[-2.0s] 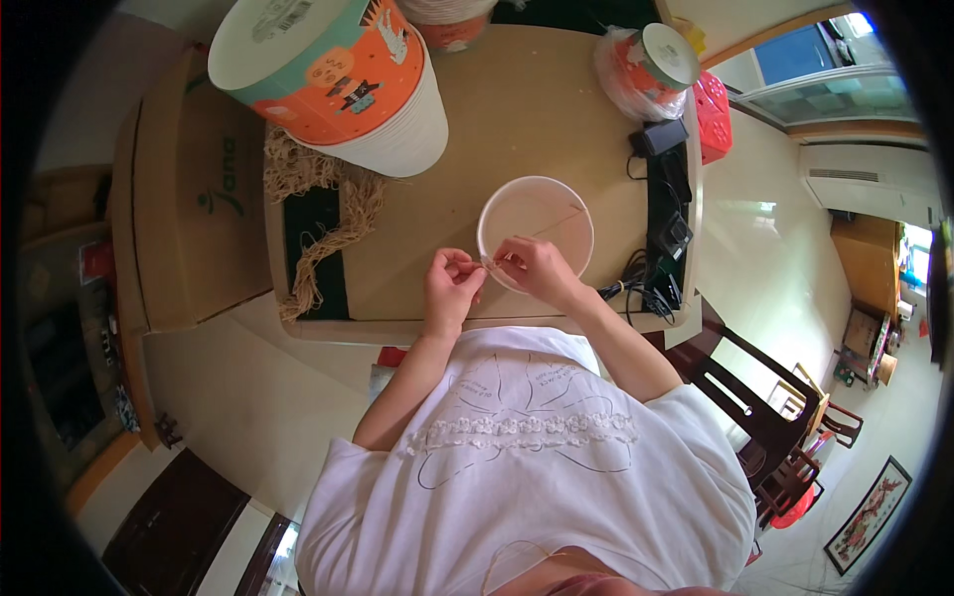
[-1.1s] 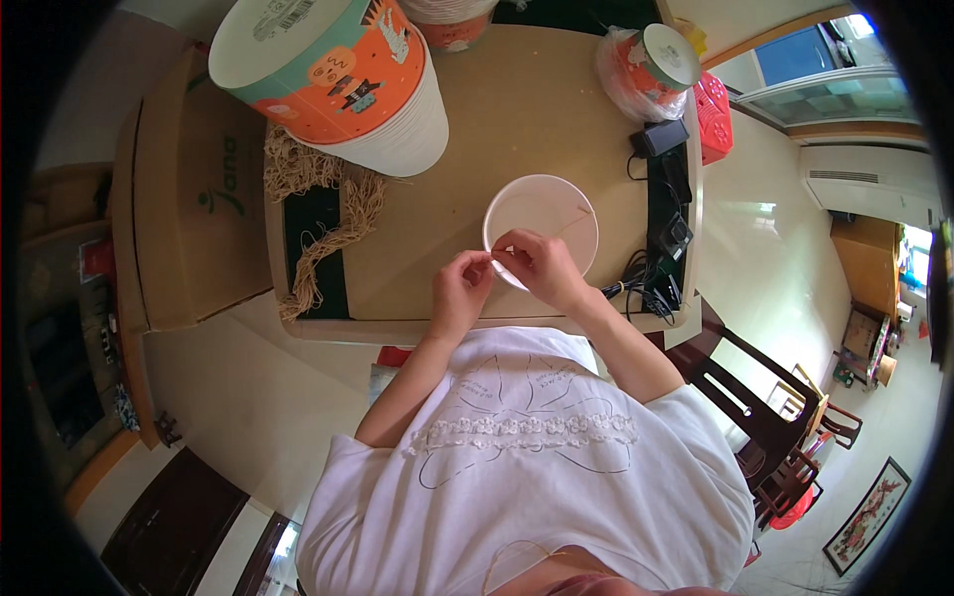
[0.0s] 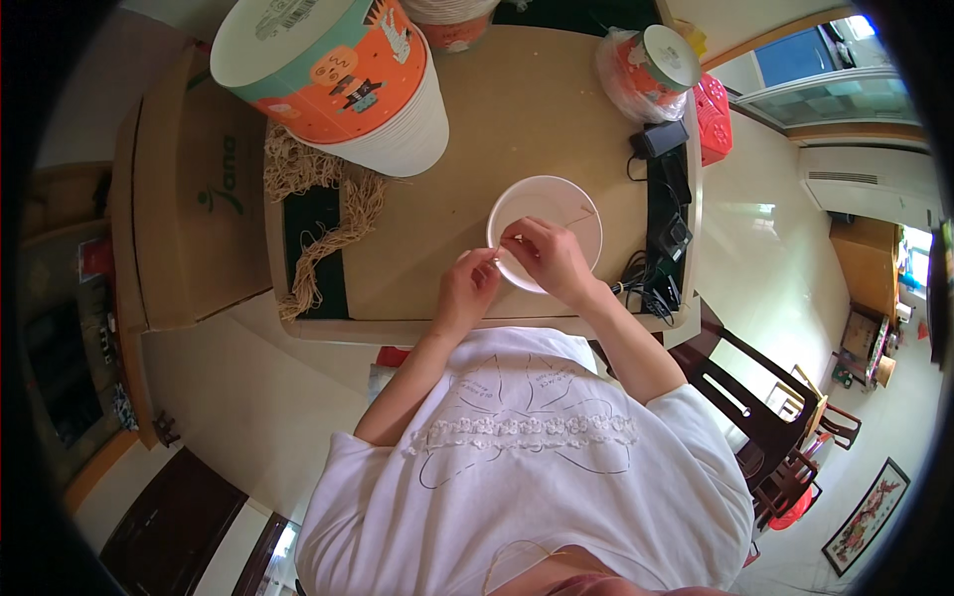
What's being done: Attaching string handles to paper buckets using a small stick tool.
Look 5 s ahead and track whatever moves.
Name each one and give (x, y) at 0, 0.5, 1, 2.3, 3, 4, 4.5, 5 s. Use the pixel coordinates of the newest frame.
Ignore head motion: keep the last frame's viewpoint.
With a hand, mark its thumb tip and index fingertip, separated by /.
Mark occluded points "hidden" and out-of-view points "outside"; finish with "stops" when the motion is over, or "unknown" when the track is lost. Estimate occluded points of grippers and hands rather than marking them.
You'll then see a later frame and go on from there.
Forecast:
paper bucket with white interior: (544, 232) (535, 216) stops
tan twine string handle: (558, 228) (548, 234) (552, 231) (554, 220) (552, 222) (547, 210) stops
left hand: (495, 270)/(498, 252) (479, 256)/(475, 242) (475, 246)/(473, 239) (478, 244)/(479, 243) (489, 245)/(488, 238) (484, 244)/(482, 236) stops
right hand: (509, 245)/(512, 240) (517, 260)/(519, 255) (517, 261)/(519, 256) (501, 238)/(495, 228) (498, 246)/(495, 234) (501, 237)/(498, 230) (510, 237)/(511, 239) (494, 238)/(497, 237)

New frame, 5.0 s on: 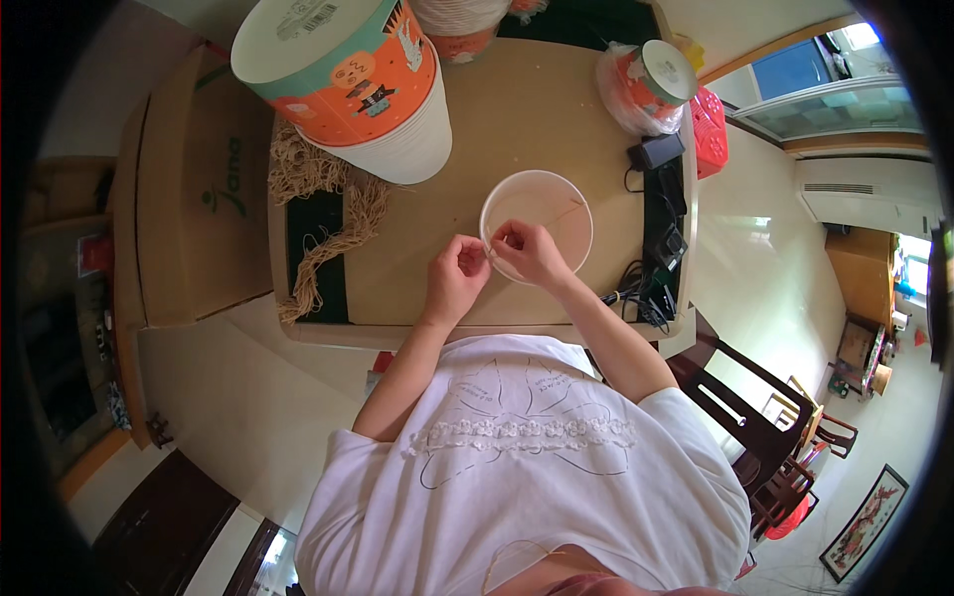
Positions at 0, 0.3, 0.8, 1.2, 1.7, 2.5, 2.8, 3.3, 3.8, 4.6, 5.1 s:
tan twine string handle: (546, 225) (544, 225) (535, 225) (540, 226) (549, 217) (539, 218) (539, 214) (534, 217) (533, 214) (550, 203) (541, 224)
right hand: (495, 245)/(497, 245) (496, 247)/(497, 247) (494, 265)/(491, 258) (498, 248)/(499, 246) (501, 230)/(503, 222) (507, 239)/(494, 230) (502, 234)/(498, 227) (494, 239)/(495, 234) (503, 234)/(502, 228) (501, 230)/(498, 226) (497, 238)/(495, 236)

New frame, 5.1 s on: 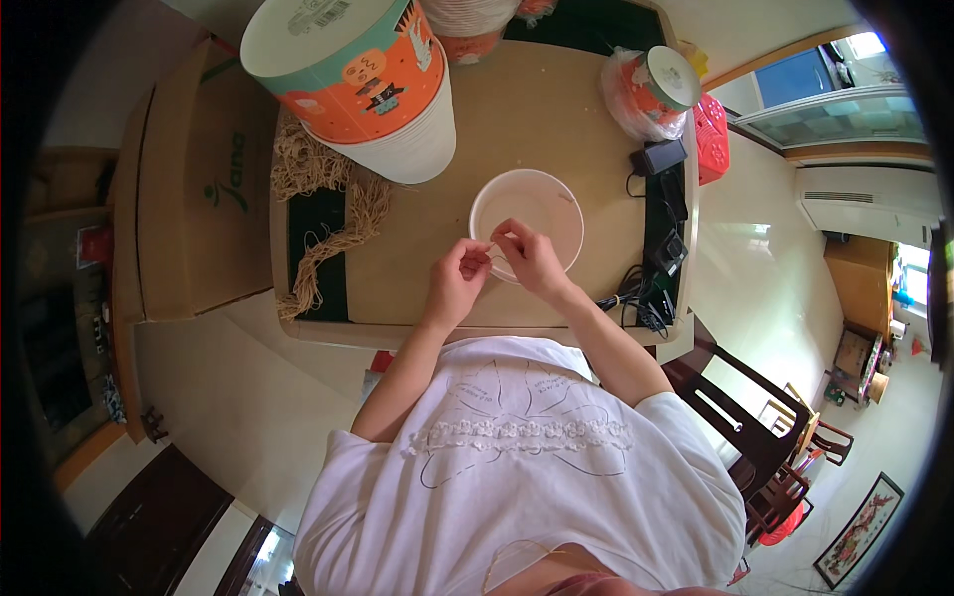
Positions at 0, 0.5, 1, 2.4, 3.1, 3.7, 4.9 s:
paper bucket with white interior: (526, 223) (537, 254) (536, 252) (535, 257) stops
tan twine string handle: (544, 226) (569, 242) (556, 252) (544, 253) (553, 258) (552, 261) (547, 266)
left hand: (489, 261)/(488, 258) (483, 260)/(480, 256) (487, 269)/(479, 263) (473, 267)/(476, 263) (469, 270)/(468, 269) (471, 274)/(468, 272) (477, 279)/(467, 277)
right hand: (500, 240)/(498, 237) (496, 240)/(499, 232) (495, 247)/(494, 241) (497, 272)/(488, 258) (492, 271)/(487, 262) (481, 271)/(479, 268) (480, 276)/(479, 276)

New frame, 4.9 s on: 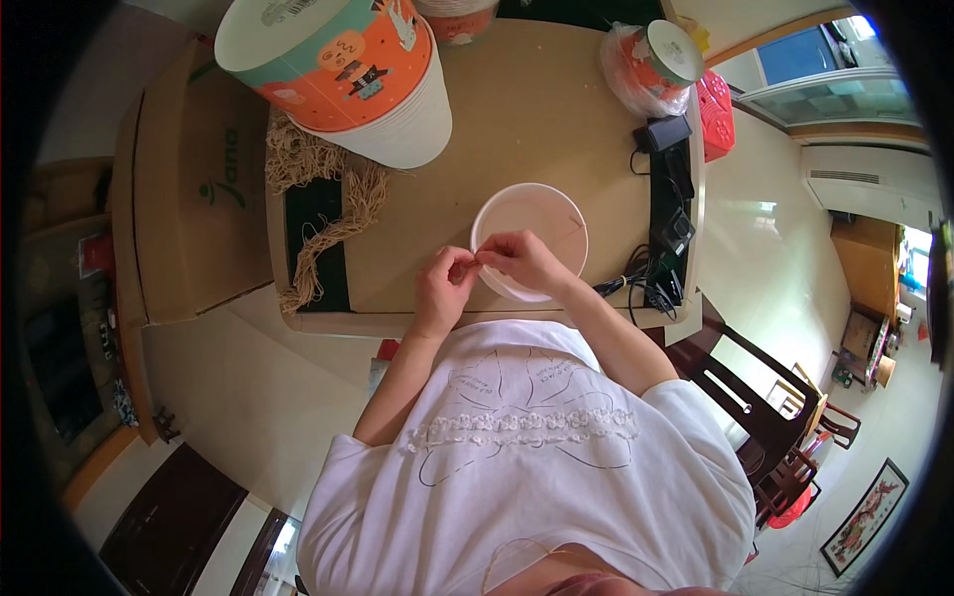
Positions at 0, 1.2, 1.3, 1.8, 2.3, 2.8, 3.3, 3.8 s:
tan twine string handle: (550, 247) (527, 235) (527, 235) (527, 235) (527, 240) (531, 240) (538, 246) (546, 243)
right hand: (481, 260)/(480, 261) (491, 270)/(493, 270) (491, 270)/(493, 271) (488, 278)/(489, 274) (488, 278)/(486, 270) (497, 272)/(495, 261) (489, 273)/(491, 264) (490, 257)/(488, 263)

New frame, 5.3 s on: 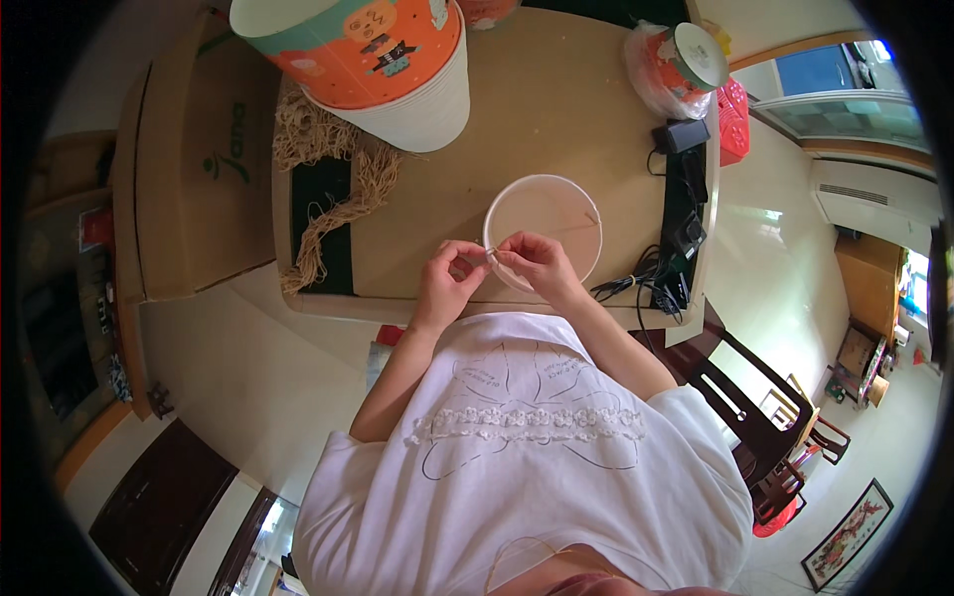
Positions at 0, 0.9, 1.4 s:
paper bucket with white interior: (543, 232) (556, 223) (500, 207)
tan twine string handle: (556, 235) (551, 209) (502, 209)
left hand: (484, 268)/(482, 252) (520, 266)/(519, 258) (544, 243)/(536, 242)
right hand: (500, 254)/(500, 256) (533, 260)/(537, 255) (566, 237)/(568, 222)

